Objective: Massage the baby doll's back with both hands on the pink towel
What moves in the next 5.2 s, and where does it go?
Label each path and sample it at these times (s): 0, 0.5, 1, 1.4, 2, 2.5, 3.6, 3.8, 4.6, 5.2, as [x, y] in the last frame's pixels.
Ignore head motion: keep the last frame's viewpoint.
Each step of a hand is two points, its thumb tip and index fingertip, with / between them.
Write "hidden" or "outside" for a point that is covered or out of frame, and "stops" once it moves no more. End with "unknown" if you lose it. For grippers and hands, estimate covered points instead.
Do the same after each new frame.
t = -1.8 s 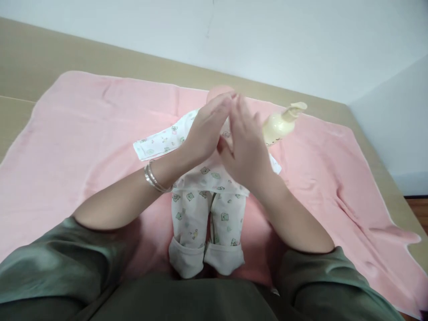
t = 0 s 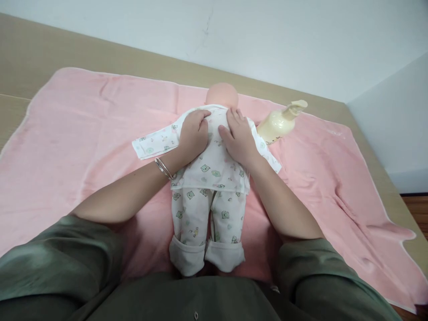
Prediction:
left hand: [203, 121]/[213, 116] [205, 118]/[212, 112] [213, 124]/[213, 118] [216, 123]/[215, 117] [212, 122]/[211, 119] [211, 121]/[210, 113] [213, 122]/[216, 116] [213, 122]/[216, 118] [213, 125]/[213, 128] [213, 121]/[213, 127]
right hand: [220, 128]/[224, 110] [216, 137]/[210, 118] [222, 130]/[225, 114] [223, 127]/[228, 112] [222, 131]/[226, 116] [219, 136]/[225, 121] [222, 129]/[225, 112] [223, 130]/[225, 113] [225, 128]/[223, 134] [222, 131]/[218, 130]

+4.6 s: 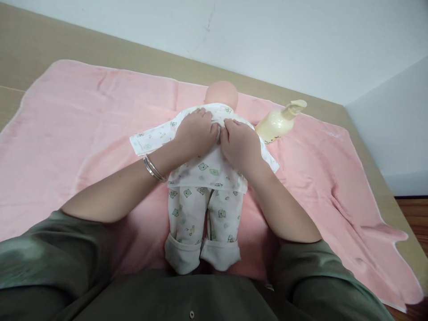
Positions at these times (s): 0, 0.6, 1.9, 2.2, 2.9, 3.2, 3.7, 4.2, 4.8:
left hand: [212, 123]/[212, 126] [212, 119]/[212, 125] [210, 121]/[212, 126] [210, 119]/[213, 118] [215, 127]/[215, 127] [209, 120]/[212, 128] [215, 125]/[218, 121] [211, 120]/[214, 124] [210, 119]/[212, 114]
right hand: [224, 126]/[221, 132] [221, 129]/[217, 128] [220, 135]/[221, 120] [222, 130]/[214, 126] [227, 122]/[221, 109] [218, 132]/[221, 119] [225, 124]/[228, 111] [220, 130]/[223, 113] [217, 135]/[218, 117]

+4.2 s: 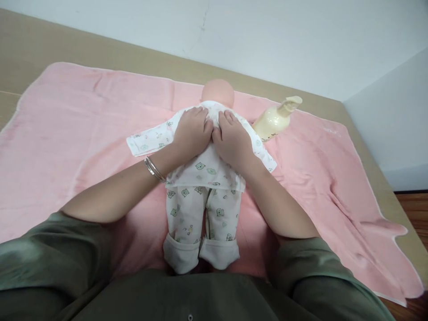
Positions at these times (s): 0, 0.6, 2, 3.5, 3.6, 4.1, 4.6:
left hand: [207, 119]/[210, 123] [206, 118]/[209, 113] [210, 126]/[216, 120] [203, 116]/[208, 123] [203, 117]/[208, 123] [204, 118]/[207, 123] [207, 124]/[208, 127]

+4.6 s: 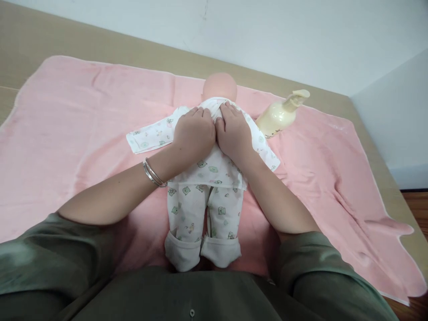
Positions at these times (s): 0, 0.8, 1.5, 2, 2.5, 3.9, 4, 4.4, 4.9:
left hand: [209, 120]/[210, 123] [208, 115]/[209, 124] [204, 109]/[211, 111] [204, 112]/[212, 113] [203, 112]/[211, 115] unknown
right hand: [220, 118]/[219, 104] [219, 121]/[221, 106] [208, 138]/[214, 113] [232, 107]/[228, 84] [217, 125]/[209, 105] [219, 129]/[210, 95] [237, 114]/[235, 69] [307, 66]/[346, 10] [276, 73]/[267, 79]

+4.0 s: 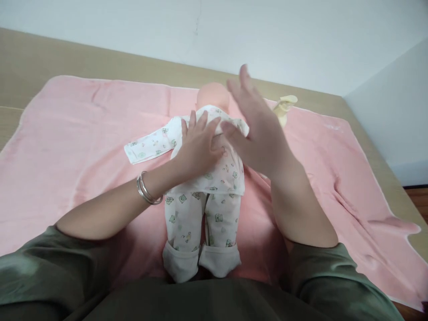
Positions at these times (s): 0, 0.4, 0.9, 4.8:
left hand: [224, 149]/[225, 122] [238, 72]/[254, 82] [251, 66]/[278, 96] unknown
right hand: [226, 122]/[222, 81] [290, 74]/[321, 22] [263, 81]/[256, 87] unknown

